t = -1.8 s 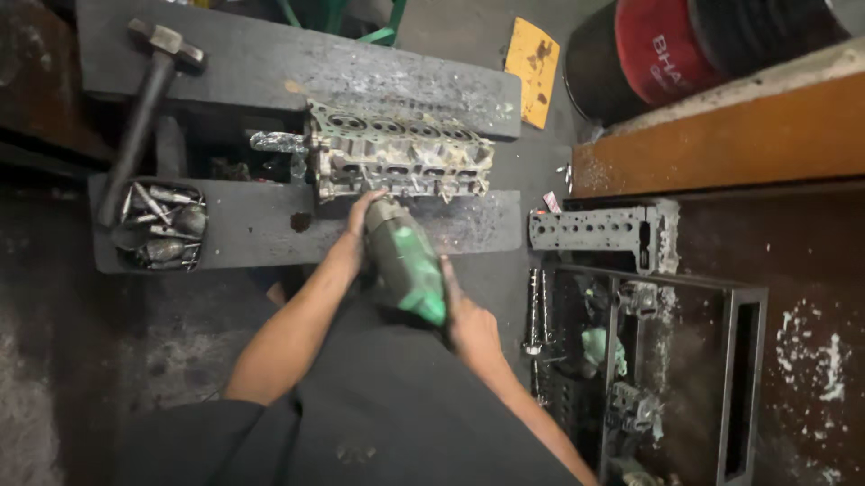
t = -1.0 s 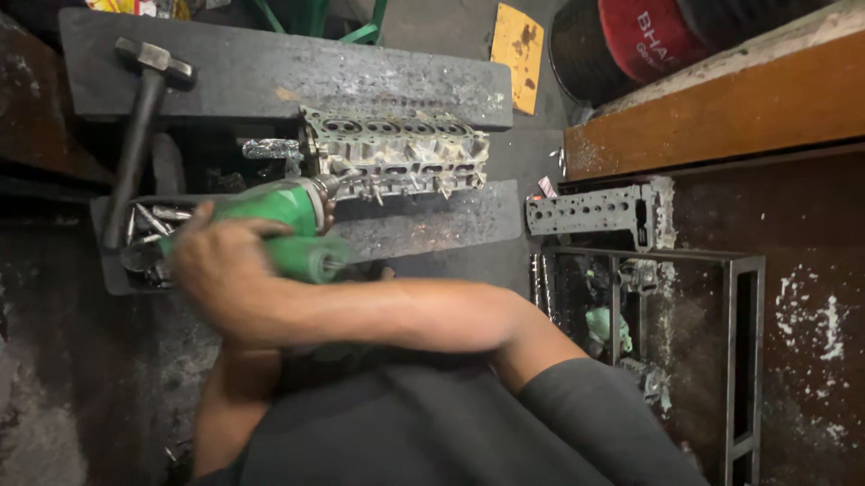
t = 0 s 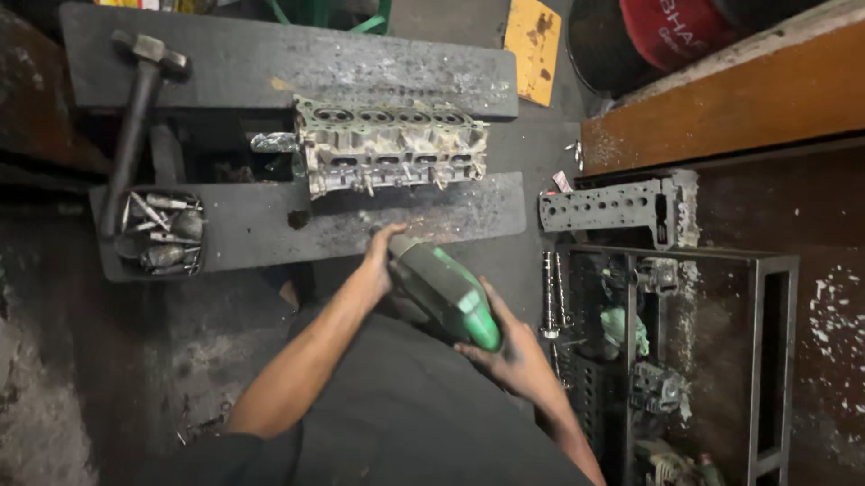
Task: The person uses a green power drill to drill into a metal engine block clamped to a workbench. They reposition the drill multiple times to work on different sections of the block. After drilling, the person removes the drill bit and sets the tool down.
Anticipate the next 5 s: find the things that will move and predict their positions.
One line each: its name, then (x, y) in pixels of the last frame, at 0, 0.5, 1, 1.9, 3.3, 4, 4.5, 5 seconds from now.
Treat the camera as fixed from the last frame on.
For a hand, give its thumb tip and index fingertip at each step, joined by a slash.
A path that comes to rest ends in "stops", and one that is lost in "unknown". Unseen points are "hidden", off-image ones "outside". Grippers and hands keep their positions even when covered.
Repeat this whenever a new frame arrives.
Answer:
green power drill: (441, 288) (426, 247) (478, 195) (435, 221) (463, 334) (485, 279) (497, 261) (500, 276)
long metal drill bit: (349, 170) (350, 172) (358, 160) (348, 185) (398, 244) (433, 194) (448, 178) (443, 184)
left hand: (402, 220)/(423, 233) (385, 184)/(395, 195) (413, 154)/(422, 162) (382, 183)/(397, 185) (440, 261)/(447, 261) (459, 210)/(473, 223) (472, 199)/(482, 212) (478, 217)/(478, 224)
right hand: (456, 351)/(480, 274) (454, 301)/(464, 243) (502, 226)/(502, 214) (498, 232)/(446, 233) (480, 401)/(505, 350) (513, 345)/(534, 286) (526, 326)/(540, 259) (526, 332)/(541, 277)

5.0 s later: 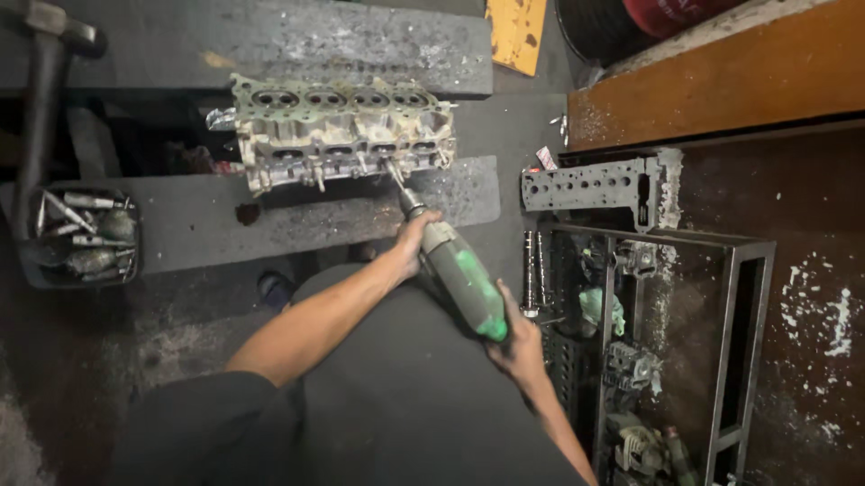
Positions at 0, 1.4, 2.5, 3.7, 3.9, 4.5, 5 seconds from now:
green power drill: (461, 277) (417, 295) (379, 306) (378, 308) (358, 331) (346, 308) (343, 297)
long metal drill bit: (396, 175) (385, 179) (341, 190) (336, 191) (311, 215) (299, 191) (286, 184)
left hand: (438, 211)/(440, 218) (413, 231)/(407, 231) (371, 243)/(366, 242) (370, 243)/(358, 239) (354, 264)/(338, 259) (338, 245)/(313, 233) (329, 240)/(317, 231)
right hand: (488, 339)/(502, 280) (448, 334)/(437, 302) (405, 351)/(401, 316) (396, 354)/(391, 319) (380, 376)/(378, 341) (360, 358)/(362, 319) (359, 348)/(354, 312)

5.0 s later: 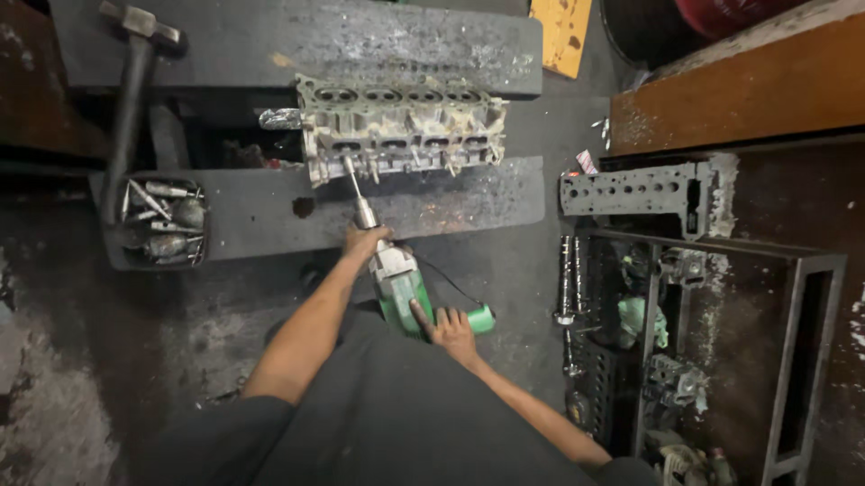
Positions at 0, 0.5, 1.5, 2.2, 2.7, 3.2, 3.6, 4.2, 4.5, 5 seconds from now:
green power drill: (401, 288) (422, 314) (501, 274) (509, 275) (491, 197) (477, 167) (439, 188) (410, 178) (393, 171) (344, 180)
long metal drill bit: (353, 177) (374, 213) (472, 168) (475, 170) (483, 50) (447, 15) (404, 26) outside outside outside
left hand: (388, 232)/(376, 224) (408, 253)/(396, 259) (488, 224)/(474, 226) (493, 218)/(477, 218) (504, 147)/(459, 103) (488, 116)/(431, 75) (452, 124)/(397, 68) (427, 112)/(397, 94) (395, 107)/(366, 94) (360, 107)/(302, 42)
right hand: (418, 337)/(416, 301) (445, 360)/(445, 322) (527, 314)/(527, 279) (544, 315)/(545, 278) (505, 239)/(513, 200) (497, 209)/(500, 167) (459, 234)/(460, 184) (423, 233)/(446, 177) (423, 216)/(424, 160) (363, 234)/(375, 171)

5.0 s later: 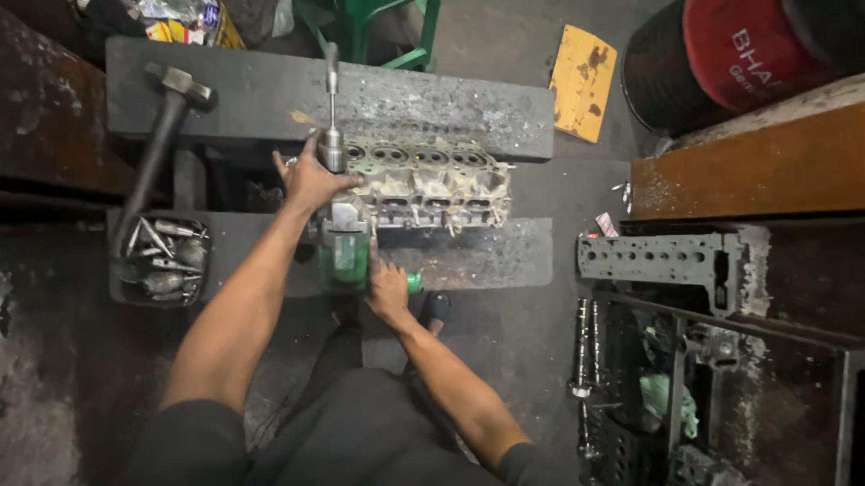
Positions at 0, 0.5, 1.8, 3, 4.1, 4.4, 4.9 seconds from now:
green power drill: (346, 243) (351, 282) (460, 391) (333, 329) (307, 257) stops
long metal drill bit: (331, 84) (315, 127) outside (66, 335) (150, 256) (170, 260) (170, 260)
left hand: (364, 180)/(319, 122) (348, 214)/(348, 192) (361, 396)/(360, 382) (90, 356)/(124, 343) (158, 268)/(136, 265) (264, 318)/(247, 304) (232, 423)/(231, 420)
right hand: (363, 293)/(377, 236) (379, 336)/(383, 274) (562, 424)/(543, 419) (389, 367)/(366, 341) (417, 376)/(433, 360) (406, 376)/(418, 362) (426, 401)/(433, 399)

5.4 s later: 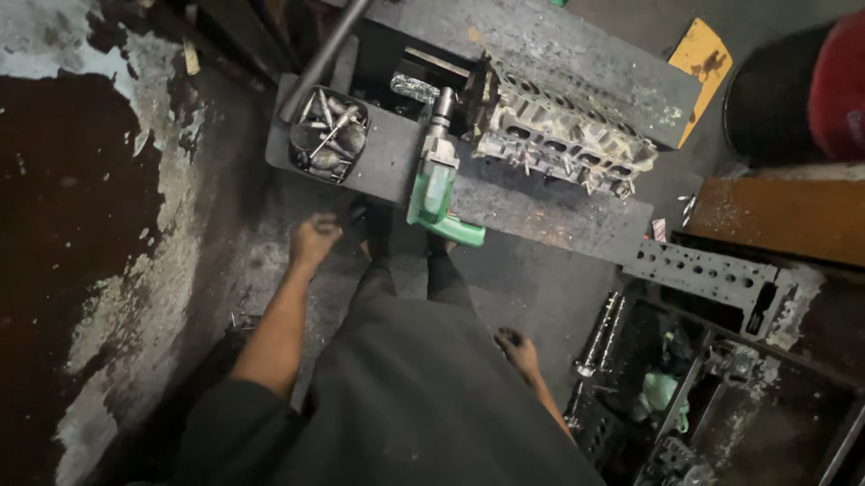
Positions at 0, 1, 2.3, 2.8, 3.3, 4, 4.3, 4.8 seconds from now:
green power drill: (434, 185) (434, 185) (432, 186) (572, 272) (618, 332) (580, 317) (589, 331) (586, 326)
round wire brush attachment: hidden hidden (403, 274) (780, 7) outside (735, 124) (782, 187) (617, 241)
left hand: (341, 231)/(331, 219) (353, 171)/(363, 130) (379, 249)/(411, 257) (762, 74)/(792, 14) outside (713, 273)/(711, 244) (711, 254)/(702, 265) (614, 274)/(602, 275)
right hand: (494, 334)/(500, 328) (497, 349)/(500, 346) (421, 255)/(436, 225) (625, 362)/(640, 341) (668, 409)/(689, 402) (620, 392)/(636, 366) (612, 438)/(663, 384) (604, 400)/(647, 372)

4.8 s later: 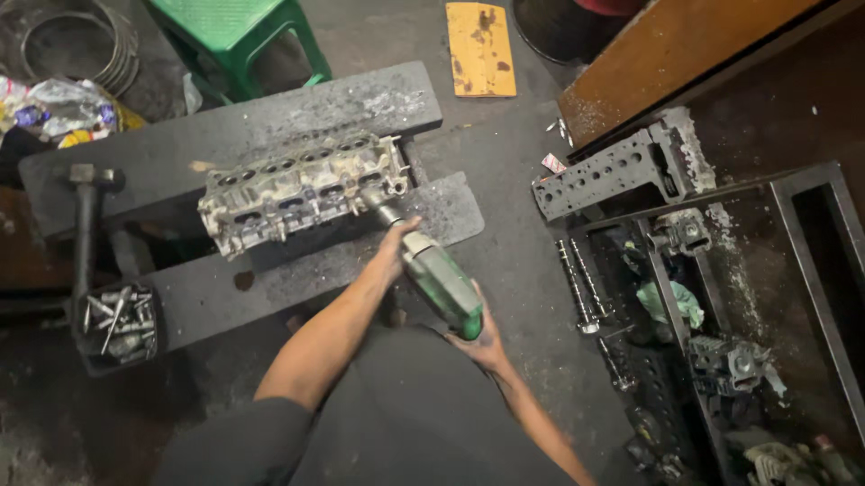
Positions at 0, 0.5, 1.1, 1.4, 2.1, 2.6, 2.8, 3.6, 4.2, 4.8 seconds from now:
green power drill: (438, 278) (434, 265) (422, 262) (415, 269) (417, 260) (427, 253) (429, 239) (436, 237) stops
round wire brush attachment: (370, 198) (397, 169) (395, 156) (381, 172) (381, 160) (399, 153) (399, 152) (408, 156) (402, 158) (395, 152)
left hand: (418, 220)/(421, 227) (425, 206)/(427, 212) (423, 202)/(425, 210) (413, 210)/(416, 220) (411, 201)/(412, 209) (424, 194)/(427, 199) (424, 189)/(428, 198) (430, 178)/(432, 191) (427, 186)/(430, 193) (424, 182)/(427, 194)
right hand: (448, 337)/(477, 283) (433, 312)/(463, 280) (416, 309)/(449, 273) (416, 308)/(445, 276) (415, 310)/(448, 272) (419, 304)/(455, 271) (434, 294)/(462, 251) (448, 287)/(467, 234) (445, 286)/(468, 244) (441, 284)/(464, 239)

